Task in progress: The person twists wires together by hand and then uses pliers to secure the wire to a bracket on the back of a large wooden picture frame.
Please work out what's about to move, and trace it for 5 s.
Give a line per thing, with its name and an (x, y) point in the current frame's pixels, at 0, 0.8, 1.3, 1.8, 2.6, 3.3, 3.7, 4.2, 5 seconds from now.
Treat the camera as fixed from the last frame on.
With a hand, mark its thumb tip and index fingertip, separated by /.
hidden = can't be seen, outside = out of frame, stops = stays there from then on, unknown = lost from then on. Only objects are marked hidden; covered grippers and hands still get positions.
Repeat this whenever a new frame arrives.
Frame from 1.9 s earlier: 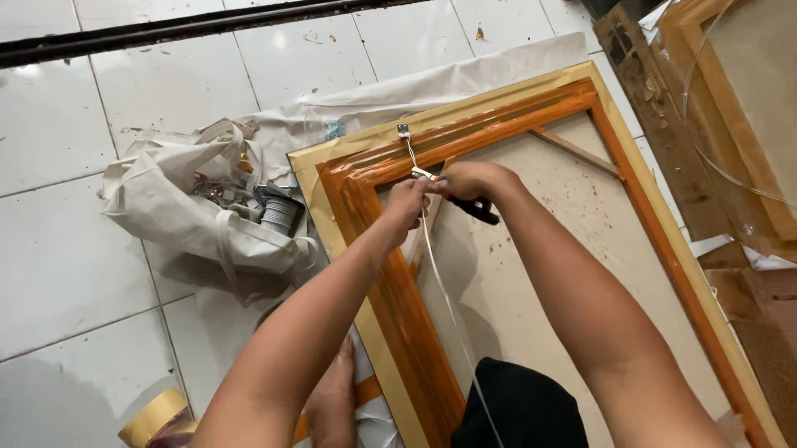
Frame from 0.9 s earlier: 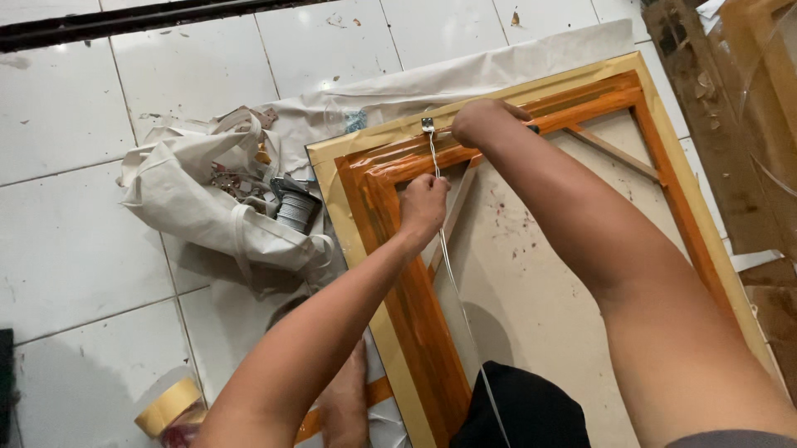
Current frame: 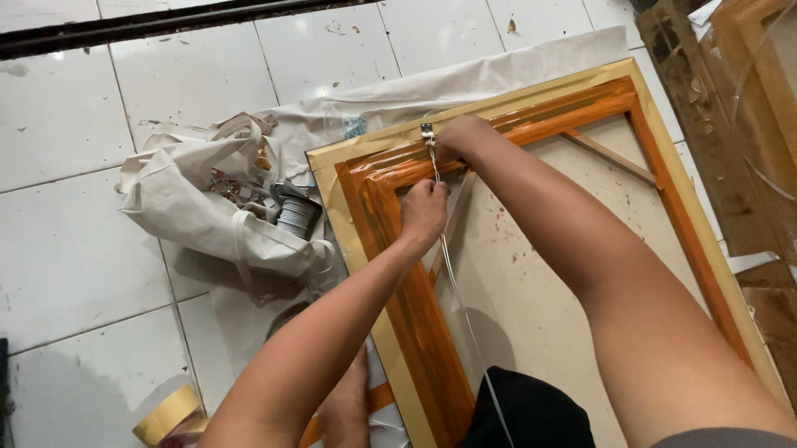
pliers with black and orange handles: hidden (417, 171) (417, 191) (493, 148) (477, 147) (507, 127) (507, 119) (509, 119) (482, 134)
doubled silver hanging wire: (458, 296) (464, 288) (466, 289) (495, 290) (542, 195) (581, 142) (582, 140) (590, 144) (533, 161)
left hand: (448, 184)/(454, 195) (473, 191)/(471, 206) (461, 189)/(459, 196) (475, 201)/(467, 202) (546, 232)/(530, 221) (470, 220)/(456, 214) (450, 215)/(445, 209) (449, 213)/(446, 211) (455, 213)/(452, 214)
right hand: (443, 173)/(453, 160) (418, 188)/(418, 202) (430, 220)/(429, 223) (481, 153)/(489, 152) (470, 151)/(483, 142) (500, 125)/(494, 112) (492, 130)/(489, 113) (494, 146)/(484, 133) (475, 146)/(490, 151)

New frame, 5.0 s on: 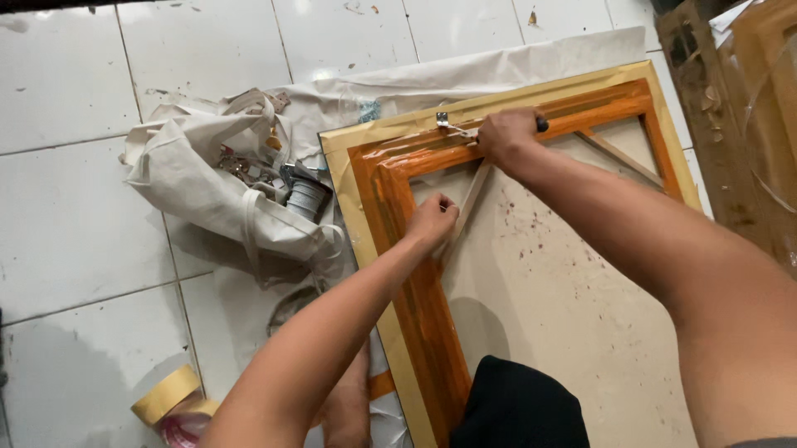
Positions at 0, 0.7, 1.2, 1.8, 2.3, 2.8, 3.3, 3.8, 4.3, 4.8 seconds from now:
pliers with black and orange handles: (498, 128) (455, 164) (461, 189) (494, 149) (497, 171) (525, 168) (488, 179) (415, 219) (395, 264) (395, 264)
doubled silver hanging wire: (548, 159) (491, 265) (458, 300) (518, 301) (551, 288) (530, 303) (488, 310) (485, 303) (490, 280) (567, 298)
left hand: (468, 207)/(464, 208) (485, 195)/(486, 198) (458, 190)/(467, 203) (492, 205)/(491, 207) (517, 210)/(521, 203) (520, 248)/(510, 241) (453, 214)/(461, 237) (460, 171)/(468, 191) (469, 155)/(479, 171) (536, 166)/(549, 177)
right hand: (490, 140)/(505, 146) (449, 159)/(430, 175) (452, 171)/(445, 180) (496, 168)/(496, 158) (495, 187)/(493, 189) (523, 187)/(523, 156) (474, 200)/(477, 161) (412, 221)/(420, 200) (441, 143)/(418, 159) (485, 142)/(474, 157)

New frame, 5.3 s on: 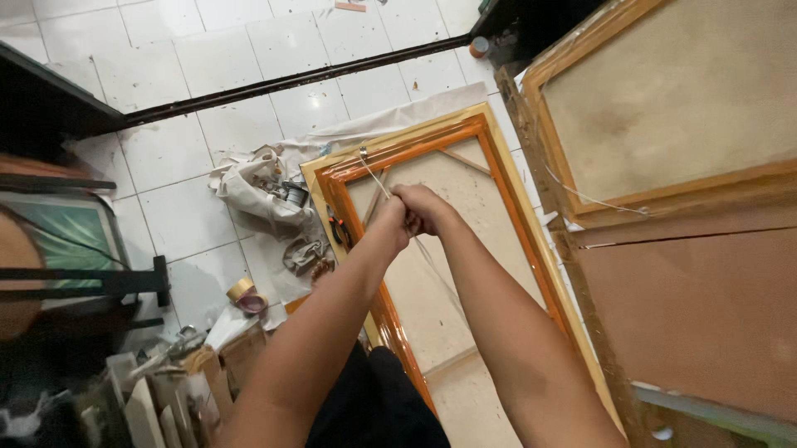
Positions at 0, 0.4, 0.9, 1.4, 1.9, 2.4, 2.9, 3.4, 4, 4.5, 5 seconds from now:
pliers with black and orange handles: (337, 228) (337, 228) (337, 228) (337, 228) (335, 232) (372, 216) (535, 314) (648, 423) outside outside outside
doubled silver hanging wire: (421, 246) (376, 261) (345, 302) (295, 255) (291, 256) (335, 234) (436, 360) outside outside outside outside
left hand: (408, 194)/(417, 201) (377, 256)/(390, 274) (355, 279)/(358, 292) (323, 253)/(329, 247) (319, 255)/(324, 253) (350, 231)/(344, 242) (445, 301)/(447, 323) (491, 392)/(540, 413) outside outside outside
right hand: (392, 192)/(390, 201) (396, 249)/(396, 251) (354, 265)/(363, 264) (344, 242)/(343, 237) (332, 248)/(338, 241) (367, 251)/(370, 245) (525, 334)/(525, 350) (621, 446)/outside outside outside outside

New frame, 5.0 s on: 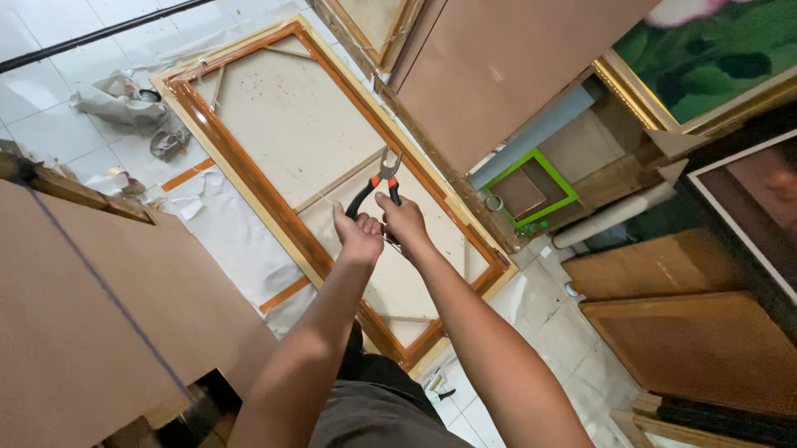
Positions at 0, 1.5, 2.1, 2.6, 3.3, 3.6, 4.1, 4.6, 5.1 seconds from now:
pliers with black and orange handles: (382, 184) (476, 277) (486, 302) (463, 319) (445, 331) (459, 344) stops
doubled silver hanging wire: (374, 234) (438, 298) (439, 327) (432, 337) (428, 362) (438, 356) (450, 351) (413, 366) (421, 356)
left hand: (332, 207)/(357, 222) (431, 295)/(452, 304) (440, 330)/(455, 335) (430, 335)/(432, 332) (412, 342)/(408, 338) (425, 346)/(429, 343) (445, 338)/(434, 334) (435, 361)/(415, 362) (440, 359)/(423, 357)
right hand: (376, 197)/(379, 213) (481, 293)/(483, 308) (494, 312)/(498, 323) (472, 330)/(476, 336) (451, 344)/(456, 340) (451, 356)/(447, 349) (461, 358)/(453, 355) (475, 344)/(467, 341) (461, 310)/(460, 304)

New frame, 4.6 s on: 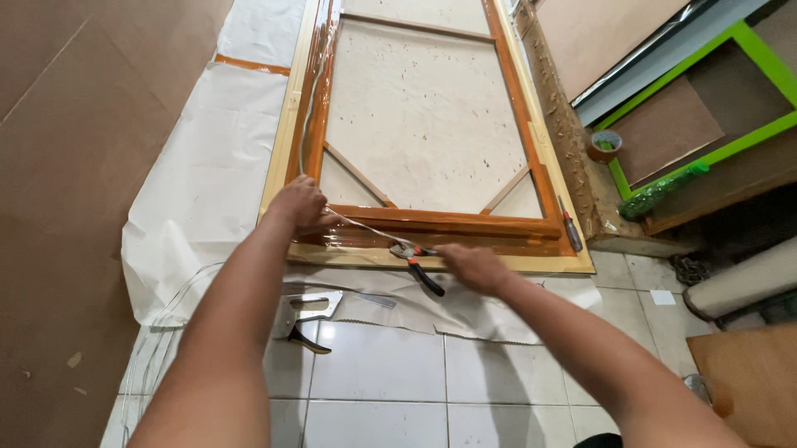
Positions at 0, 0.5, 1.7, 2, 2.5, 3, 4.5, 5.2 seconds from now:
pliers with black and orange handles: (420, 261) (420, 261) (418, 261) (422, 261) (397, 271) (386, 286) (374, 248) (387, 255)
doubled silver hanging wire: (311, 199) (343, 233) (251, 237) (243, 230) (252, 209) (268, 205) (270, 200) (251, 203)
left hand: (354, 232)/(324, 221) (366, 259)/(345, 247) (363, 280)/(353, 291) (353, 274)/(346, 280) (360, 274)/(355, 276) (363, 282)/(355, 290) (407, 252)/(394, 260) (346, 252)/(341, 216)
right hand: (442, 270)/(433, 261) (458, 214)/(462, 211) (392, 257)/(397, 268) (417, 285)/(422, 271) (387, 281)/(387, 285) (381, 282)/(388, 289) (374, 269)/(376, 279) (366, 265)/(370, 267)

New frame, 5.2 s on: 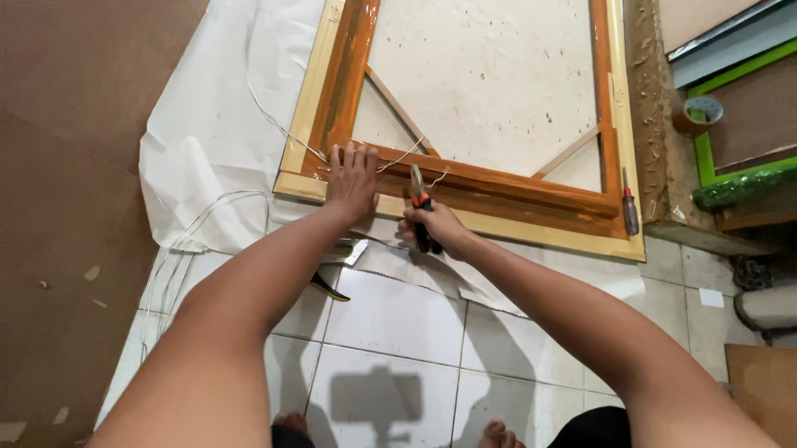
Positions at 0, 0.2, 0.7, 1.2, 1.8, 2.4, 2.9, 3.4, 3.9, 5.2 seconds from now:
pliers with black and orange handles: (422, 209) (419, 219) (410, 216) (412, 213) (412, 214) (413, 215) (418, 208) (415, 193) (418, 179) (430, 253)
doubled silver hanging wire: (280, 129) (281, 130) (285, 137) (284, 123) (281, 122) (283, 120) (293, 121) (292, 114) (309, 103) (285, 150)
left hand: (377, 198)/(377, 157) (367, 186)/(374, 168) (392, 207)/(386, 206) (392, 201)/(386, 198) (388, 200)/(383, 198) (390, 200)/(386, 198) (415, 196)/(391, 180) (456, 199)/(432, 207) (444, 184)/(428, 192) (412, 222)/(397, 224)
right hand: (398, 216)/(402, 219) (401, 232)/(401, 228) (390, 230)/(392, 229) (390, 231)/(397, 230) (400, 236)/(390, 228) (400, 235)/(393, 228) (401, 221)/(402, 223) (408, 196)/(405, 209) (402, 200)/(406, 210) (430, 275)/(436, 272)

